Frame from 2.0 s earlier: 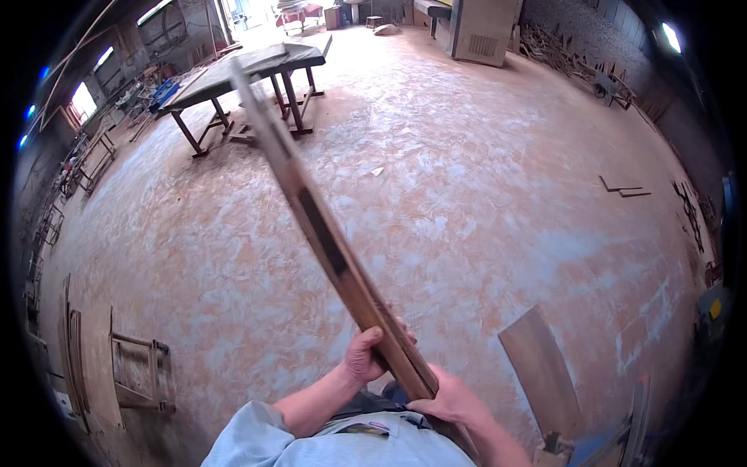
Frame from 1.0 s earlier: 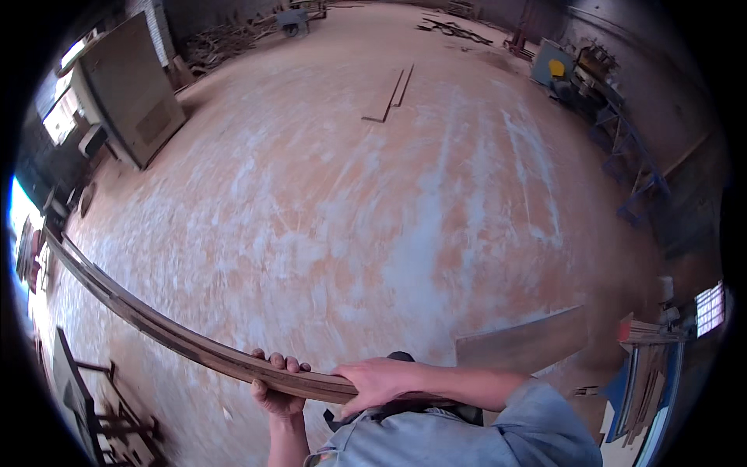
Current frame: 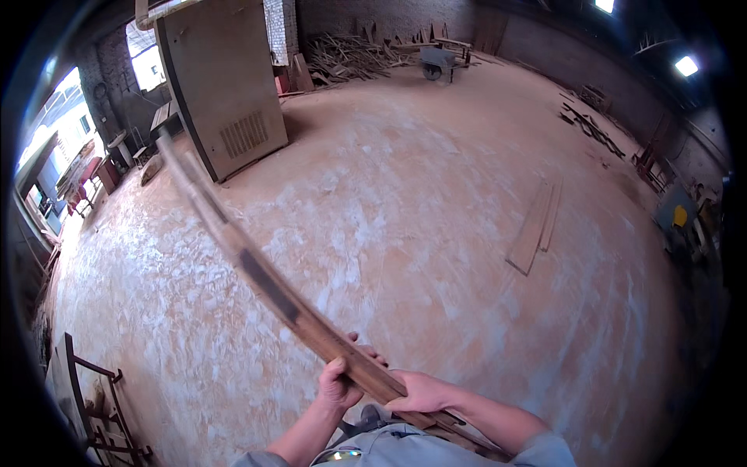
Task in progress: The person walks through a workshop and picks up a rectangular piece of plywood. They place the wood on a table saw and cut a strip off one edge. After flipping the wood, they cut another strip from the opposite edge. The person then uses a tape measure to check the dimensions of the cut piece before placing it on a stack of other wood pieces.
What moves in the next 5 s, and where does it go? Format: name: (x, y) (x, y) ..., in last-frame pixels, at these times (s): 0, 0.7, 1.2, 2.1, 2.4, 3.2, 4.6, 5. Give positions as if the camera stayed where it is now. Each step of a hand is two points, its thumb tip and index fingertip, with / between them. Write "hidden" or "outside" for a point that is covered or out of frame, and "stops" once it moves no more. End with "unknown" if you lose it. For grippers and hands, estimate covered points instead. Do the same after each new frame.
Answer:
bundle of long wood strips: (298, 318) (393, 121) (416, 104) (391, 63) (385, 60) (382, 43) (339, 37) (335, 14)
left hand: (341, 362)/(354, 336) (371, 161)/(372, 168) (366, 119)/(365, 126) (338, 102)/(336, 107) (334, 93)/(332, 96) (339, 69)/(336, 71) (336, 39)/(332, 36) (330, 26)/(327, 25)
right hand: (387, 408)/(382, 382) (419, 154)/(419, 153) (439, 151)/(445, 154) (403, 88)/(410, 91) (396, 81)/(402, 83) (386, 52)/(389, 52) (344, 29)/(343, 31) (343, 40)/(342, 43)

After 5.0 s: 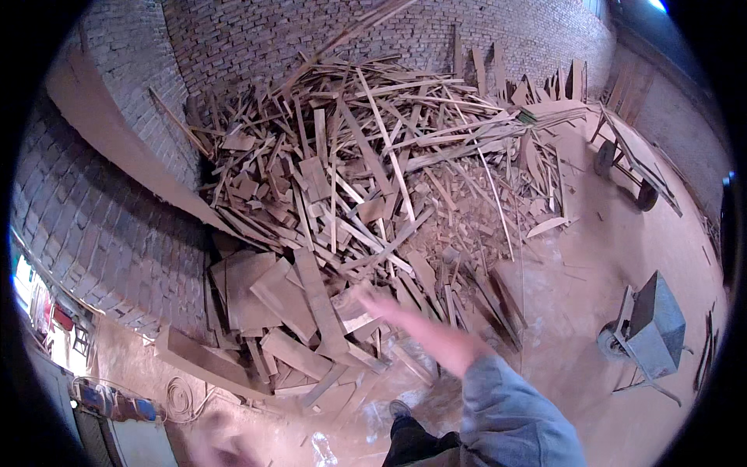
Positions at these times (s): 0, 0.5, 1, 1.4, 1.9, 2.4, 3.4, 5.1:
bundle of long wood strips: (344, 37) (352, 134) hidden hidden hidden hidden hidden hidden
left hand: (167, 439)/(141, 432) outside outside unknown
right hand: (358, 302)/(358, 296) (450, 405)/(456, 408) outside/(370, 464) outside unknown

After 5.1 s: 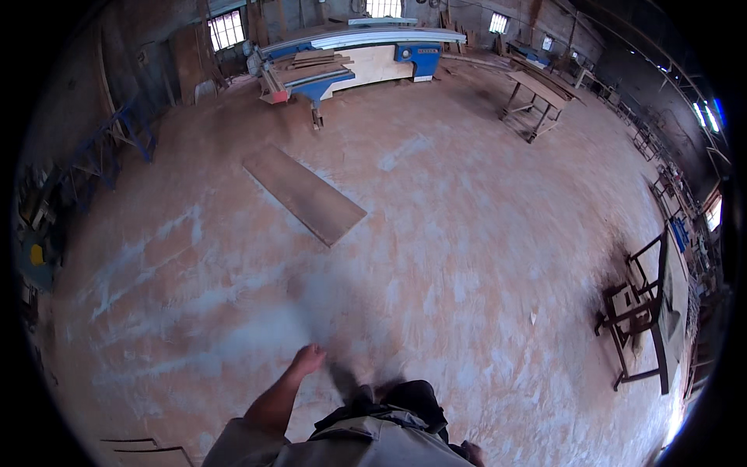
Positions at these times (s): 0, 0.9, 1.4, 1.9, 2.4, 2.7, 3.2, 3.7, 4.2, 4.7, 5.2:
rectangular plywood panel: (313, 58) (313, 58) (313, 58) (313, 58) (310, 57) (311, 58) (310, 58) (311, 56) (312, 51) (313, 48) (311, 37)
left hand: (323, 355)/(317, 354) (362, 218)/(355, 221) (372, 107)/(369, 111) (347, 70)/(346, 73) (328, 63)/(316, 65) (327, 65)/(317, 66) (321, 61)/(321, 67) (324, 61)/(324, 66) (333, 58)/(324, 57) (331, 54)/(323, 55) (319, 41)/(313, 42)
right hand: (460, 446)/(462, 447) (485, 211)/(482, 218) (463, 164)/(467, 166) (447, 100)/(447, 103) (426, 93)/(427, 96) (409, 76)/(411, 78) (389, 64)/(391, 66) (366, 57)/(368, 59) (335, 47)/(329, 46) (332, 44)/(326, 44) (324, 32)/(319, 32)

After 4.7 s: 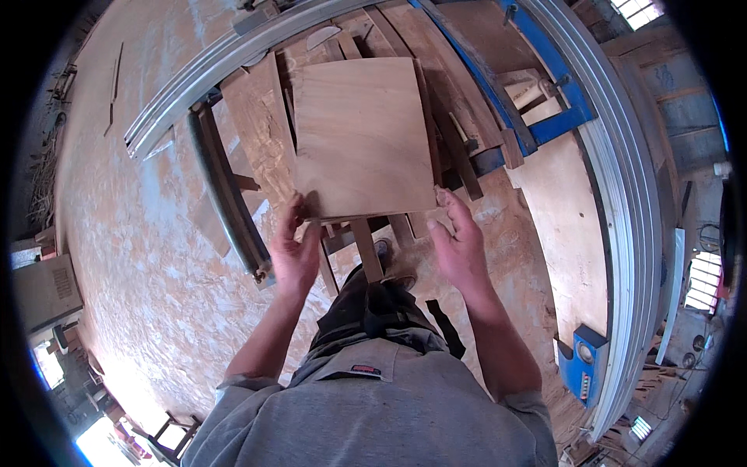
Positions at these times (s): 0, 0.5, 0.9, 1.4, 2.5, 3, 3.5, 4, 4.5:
rectangular plywood panel: (363, 138) (360, 110) (369, 119) (403, 134) (597, 244) (620, 241) (641, 235) stops
sliding saw table with blue frame and crosscut fence: (613, 140) (613, 140) (613, 140) (613, 140) (613, 140) (613, 140) (591, 149) (583, 151) (590, 186)
left hand: (318, 224)/(300, 196) (283, 174)/(264, 147) (297, 190)/(283, 169) (320, 214)/(303, 182) (561, 235)/(559, 222) (600, 224)/(598, 220) (546, 130)/(540, 104) (515, 119)/(503, 93) (527, 129)/(515, 105)
right hand: (433, 221)/(442, 191) (461, 174)/(463, 141) (471, 160)/(465, 143) (473, 201)/(461, 187) (571, 341)/(564, 330) (604, 303)/(602, 288) (633, 275)/(629, 268) stops

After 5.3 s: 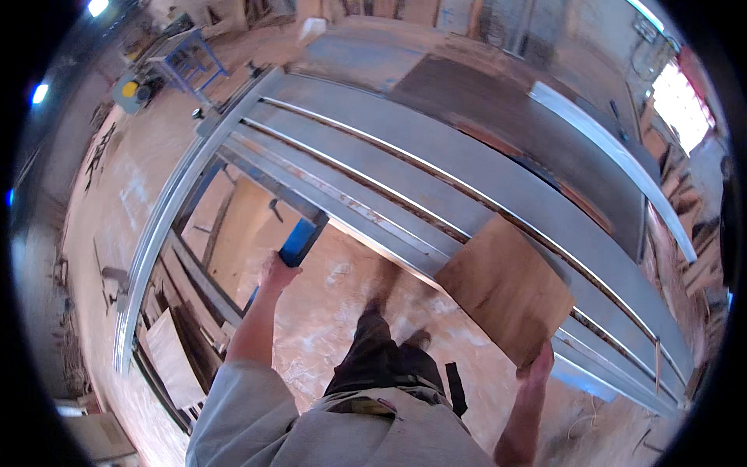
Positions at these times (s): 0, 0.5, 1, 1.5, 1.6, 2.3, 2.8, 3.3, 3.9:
rectangular plywood panel: (507, 287) (512, 301) (501, 222) (438, 177) (424, 173) (388, 141) (362, 126) (325, 111) (313, 107)
sliding saw table with blue frame and crosscut fence: (403, 181) (397, 189) (375, 182) (361, 178) (359, 179) (353, 182) (357, 182) (348, 183) (336, 181)
left hand: (298, 271)/(278, 258) (300, 280)/(280, 267) (298, 278)/(278, 267) (301, 283)/(285, 277) (299, 282)/(287, 278) (293, 278)/(282, 275) (297, 282)/(289, 285) (294, 278)/(285, 284) (290, 272)/(282, 281)
right hand: (546, 335)/(537, 325) (555, 344)/(550, 335) (551, 260)/(542, 251) (487, 198)/(482, 198) (475, 189)/(471, 191) (437, 150)/(432, 154) (402, 130)/(400, 135) (359, 110)/(360, 115) (340, 109)/(343, 115)

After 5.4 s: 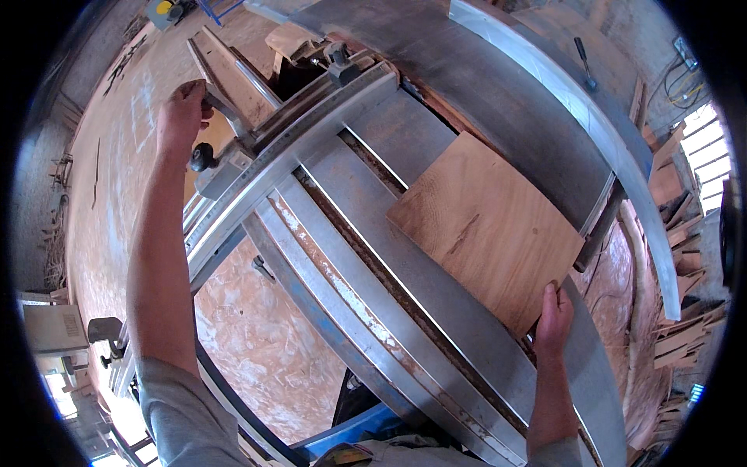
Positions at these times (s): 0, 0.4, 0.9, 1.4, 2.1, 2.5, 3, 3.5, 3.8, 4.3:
metal flip stop with black knob: (222, 163) (222, 164) (224, 161) (226, 161) (230, 159) (233, 156) (228, 158) (256, 129) (284, 104) (286, 107)
left hand: (204, 82)/(209, 86) (197, 91)/(207, 96) (212, 163)/(201, 143) (209, 163)/(208, 136) (226, 143)/(219, 145) (227, 136)/(216, 142) (215, 148)/(207, 145) (204, 129)/(223, 120) (235, 88)/(251, 94) (275, 28)/(271, 27)

